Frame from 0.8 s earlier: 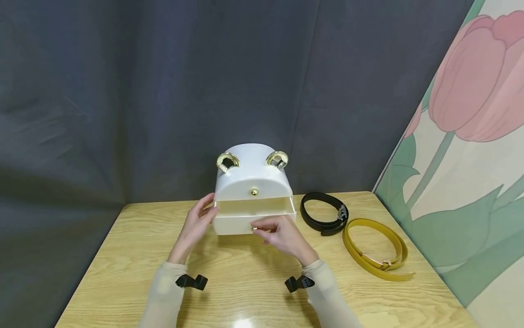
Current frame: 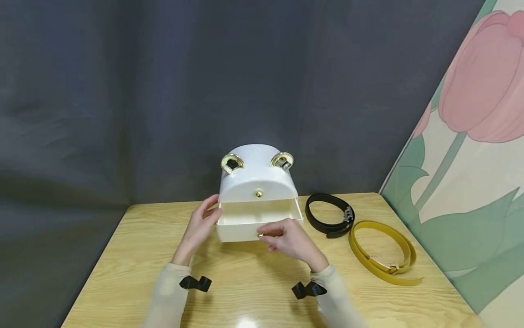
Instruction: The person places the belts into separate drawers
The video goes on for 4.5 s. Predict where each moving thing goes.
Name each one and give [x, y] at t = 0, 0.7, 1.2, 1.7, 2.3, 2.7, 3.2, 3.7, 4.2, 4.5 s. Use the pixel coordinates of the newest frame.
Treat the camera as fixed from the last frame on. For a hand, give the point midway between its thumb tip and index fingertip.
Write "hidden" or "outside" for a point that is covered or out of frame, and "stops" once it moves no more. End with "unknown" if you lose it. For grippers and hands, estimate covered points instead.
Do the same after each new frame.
right hand: [262, 237] [264, 242] [265, 243] [292, 232] [323, 219] [338, 222] [339, 227] [336, 228] [331, 232] [330, 233]

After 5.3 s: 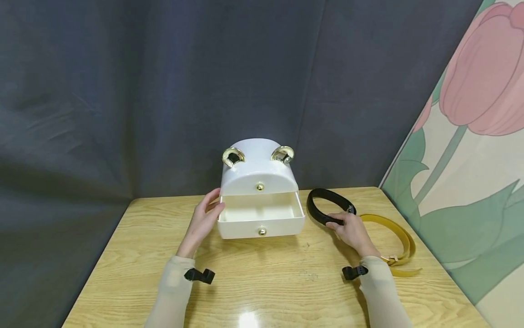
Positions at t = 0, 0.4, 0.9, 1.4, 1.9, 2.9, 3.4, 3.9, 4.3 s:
coiled black belt: [331, 208] [329, 206] [332, 202] [335, 197] [333, 192] [330, 187] [323, 188] [312, 195] [293, 203]
right hand: [333, 219] [333, 216] [338, 211] [343, 208] [342, 205] [342, 205] [337, 207] [331, 214] [319, 220]

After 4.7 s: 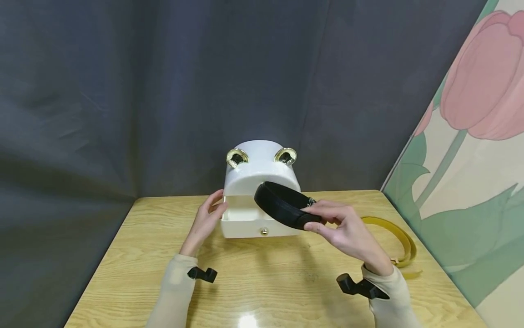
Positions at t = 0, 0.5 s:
coiled black belt: [286, 205] [274, 213]
right hand: [309, 222] [297, 224]

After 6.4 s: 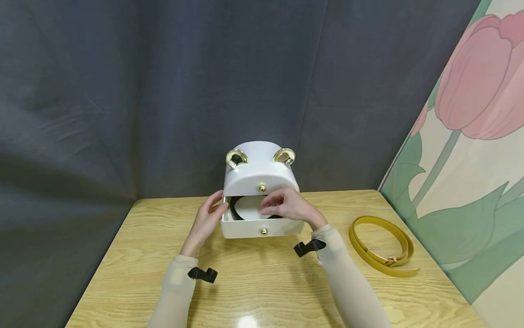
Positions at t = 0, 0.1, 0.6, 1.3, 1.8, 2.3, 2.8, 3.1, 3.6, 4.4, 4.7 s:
right hand: [267, 210] [267, 210] [270, 213] [272, 234] [270, 238] [268, 236] [268, 234] [268, 233] [267, 231] [268, 227] [268, 226]

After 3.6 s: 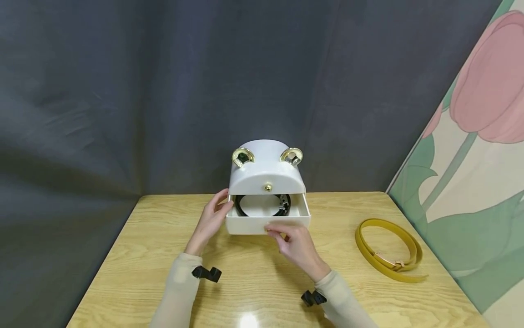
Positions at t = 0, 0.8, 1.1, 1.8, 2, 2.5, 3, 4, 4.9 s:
white rectangular drawer with gold knob: [265, 223] [265, 220] [264, 220] [264, 217] [264, 216] [263, 214] [263, 211] [264, 205] [264, 203]
right hand: [272, 231] [273, 228] [273, 227] [272, 223] [272, 222] [271, 220] [271, 217] [270, 210] [270, 207]

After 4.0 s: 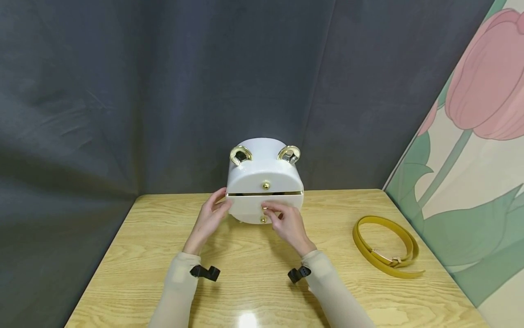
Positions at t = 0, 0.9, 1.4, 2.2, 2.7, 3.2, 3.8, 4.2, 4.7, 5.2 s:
right hand: [268, 208] [268, 206] [269, 205] [270, 216] [267, 221] [267, 219] [267, 222] [267, 224] [267, 228] [268, 233]

